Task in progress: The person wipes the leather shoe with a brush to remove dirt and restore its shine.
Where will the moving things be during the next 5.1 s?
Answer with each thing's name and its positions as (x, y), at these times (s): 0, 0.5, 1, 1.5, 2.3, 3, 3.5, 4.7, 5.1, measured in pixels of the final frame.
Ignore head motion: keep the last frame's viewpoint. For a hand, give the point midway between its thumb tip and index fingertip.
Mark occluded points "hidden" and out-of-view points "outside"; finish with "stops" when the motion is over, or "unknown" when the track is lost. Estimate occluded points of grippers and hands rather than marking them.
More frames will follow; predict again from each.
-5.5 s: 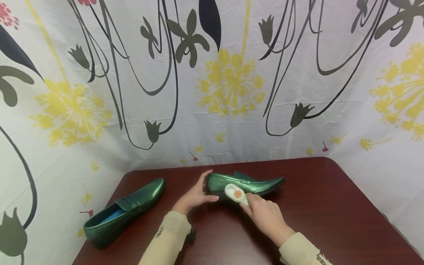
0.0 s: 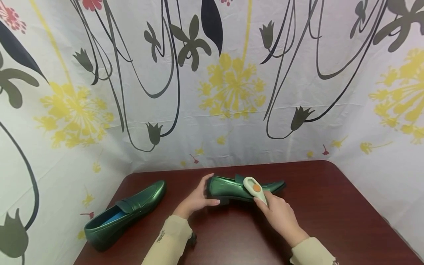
white shoe brush with orange button: (256, 189) (241, 188) (227, 186) (219, 186) (221, 193) (233, 195) (238, 195) (254, 196) (260, 196)
right hand: (261, 197) (248, 195) (233, 194) (228, 195) (231, 201) (243, 204) (248, 205) (262, 204) (268, 205)

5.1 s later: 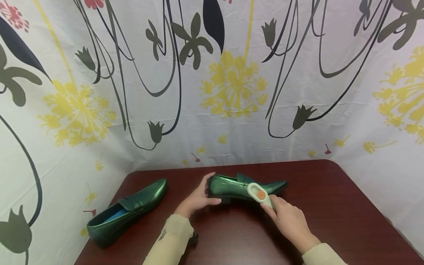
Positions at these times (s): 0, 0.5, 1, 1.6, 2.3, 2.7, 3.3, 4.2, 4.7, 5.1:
white shoe brush with orange button: (261, 195) (268, 194) (274, 193) (279, 191) (287, 189) (290, 188) (293, 187) (285, 188) (275, 190) (266, 190)
right hand: (269, 204) (274, 202) (279, 201) (285, 199) (292, 197) (295, 196) (299, 195) (290, 196) (280, 197) (271, 198)

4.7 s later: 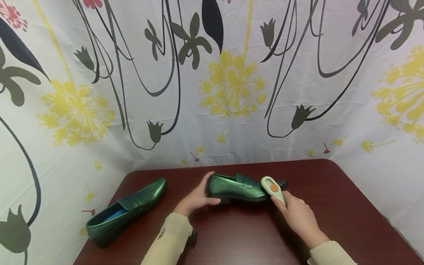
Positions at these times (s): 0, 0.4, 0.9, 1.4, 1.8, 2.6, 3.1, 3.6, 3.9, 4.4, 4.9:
white shoe brush with orange button: (274, 189) (265, 189) (260, 189) (249, 187) (242, 184) (231, 183) (224, 184) (222, 185) (216, 188) (222, 194) (233, 195)
right hand: (279, 197) (270, 197) (265, 197) (255, 195) (249, 192) (239, 192) (233, 192) (230, 192) (227, 197) (231, 203) (244, 206)

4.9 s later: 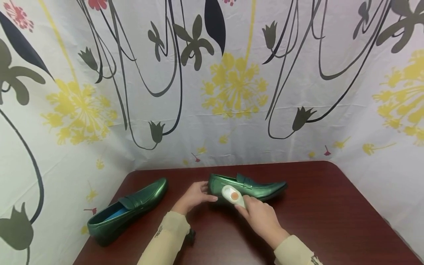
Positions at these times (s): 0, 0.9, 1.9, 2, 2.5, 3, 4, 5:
shiny green leather loafer: (247, 188) (247, 186) (248, 192) (248, 193) (249, 197) (249, 200) stops
white shoe brush with orange button: (234, 196) (254, 199) (281, 194) (282, 194) (291, 194) (274, 190) (268, 194) (287, 192)
left hand: (219, 190) (219, 192) (219, 194) (220, 195) (220, 198) (221, 201) (222, 200) (215, 190)
right hand: (244, 207) (262, 209) (287, 202) (289, 202) (298, 203) (280, 200) (273, 201) (295, 201)

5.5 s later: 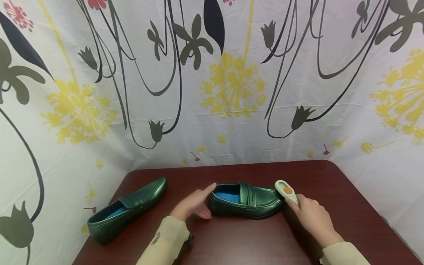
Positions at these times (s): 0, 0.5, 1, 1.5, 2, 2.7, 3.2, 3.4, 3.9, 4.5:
shiny green leather loafer: (249, 201) (249, 199) (248, 191) (246, 190) (247, 194) (248, 194) stops
white shoe brush with orange button: (287, 191) (287, 193) (284, 191) (285, 189) (285, 189) (283, 186) (291, 187) (292, 187) (283, 186) (267, 187)
left hand: (216, 192) (215, 187) (215, 185) (216, 193) (217, 195) (219, 198) stops
right hand: (295, 199) (294, 201) (291, 200) (291, 198) (291, 199) (288, 195) (297, 197) (297, 197) (289, 197) (274, 197)

